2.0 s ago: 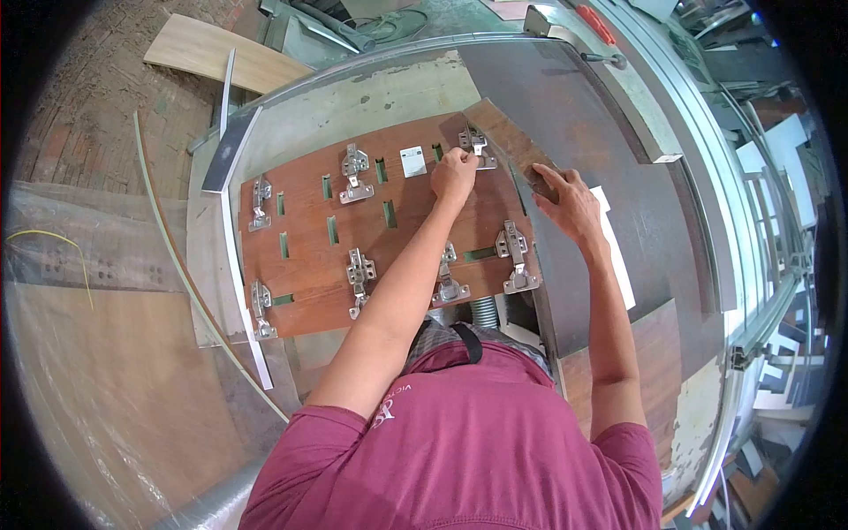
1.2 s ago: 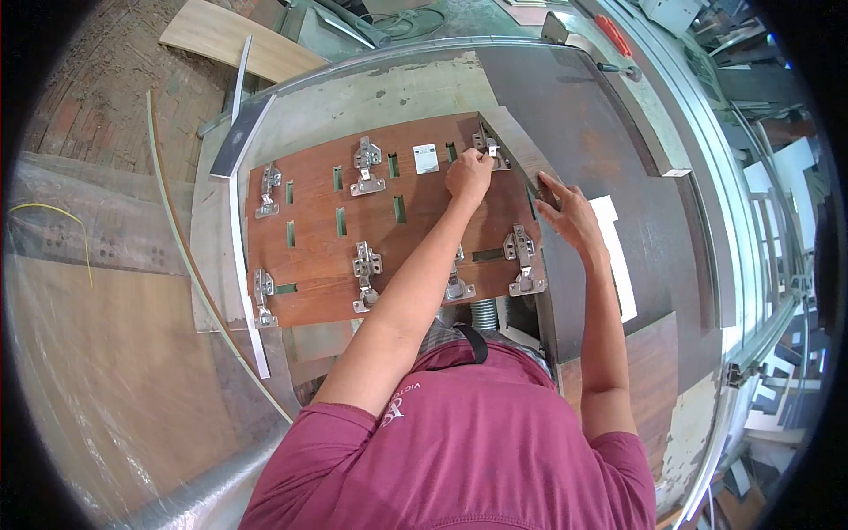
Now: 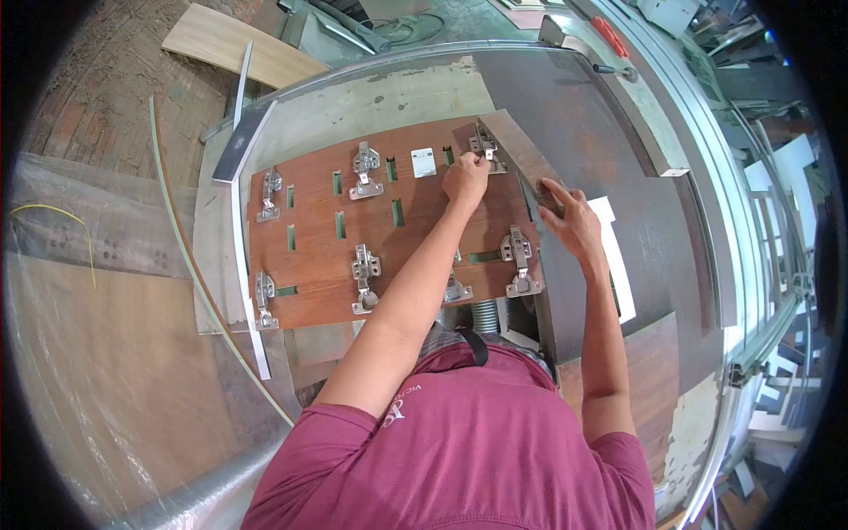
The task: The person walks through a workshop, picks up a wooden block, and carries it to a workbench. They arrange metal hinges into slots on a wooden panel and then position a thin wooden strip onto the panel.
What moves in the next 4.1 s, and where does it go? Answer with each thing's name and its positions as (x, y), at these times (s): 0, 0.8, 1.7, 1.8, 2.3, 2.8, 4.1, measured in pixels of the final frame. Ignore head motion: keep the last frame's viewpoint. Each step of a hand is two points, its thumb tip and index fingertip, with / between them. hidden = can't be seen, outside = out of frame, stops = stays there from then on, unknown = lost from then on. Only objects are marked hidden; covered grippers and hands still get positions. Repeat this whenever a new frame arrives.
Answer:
brown rectangular wooden block: (522, 160) (520, 163) (515, 159) (514, 157) (590, 185) (593, 318) (553, 240)
left hand: (483, 159)/(477, 164) (486, 156)/(480, 161) (487, 154)/(477, 164) (486, 156)/(476, 164) (489, 154)/(477, 163) (517, 206)/(501, 185) (521, 272)/(528, 261)
right hand: (543, 211)/(548, 182) (540, 216)/(545, 183) (537, 214)/(543, 182) (535, 213)/(541, 181) (588, 266)/(611, 225) (573, 351)/(586, 323) (556, 300)/(580, 260)

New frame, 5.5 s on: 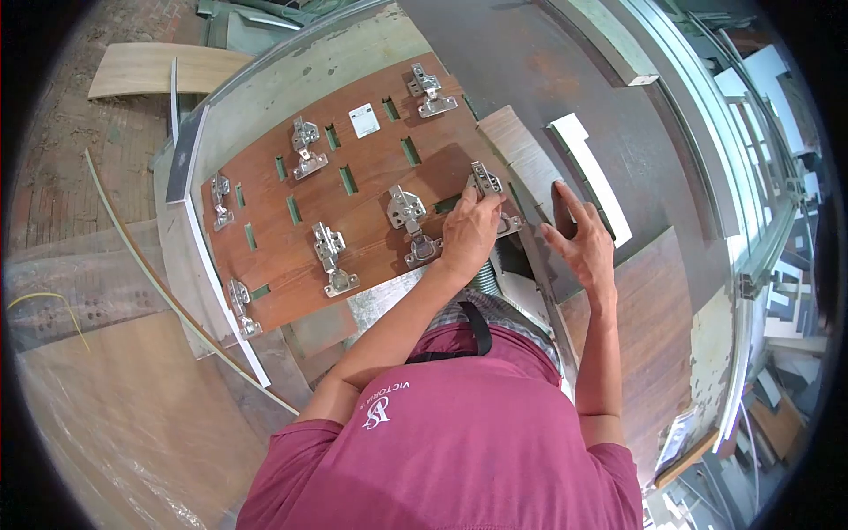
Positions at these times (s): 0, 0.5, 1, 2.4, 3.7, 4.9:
brown rectangular wooden block: (529, 170) (456, 190) (440, 198) (403, 207) (352, 229) (253, 271)
left hand: (496, 209)/(498, 199) (426, 242)/(408, 219) (423, 238)/(400, 223) (360, 257)/(340, 242) (331, 263)/(318, 259) (239, 314)/(225, 318)
right hand: (542, 232)/(559, 188) (500, 245)/(494, 193) (490, 240)/(476, 192) (459, 249)/(442, 200) (408, 254)/(376, 209) (302, 272)/(260, 246)

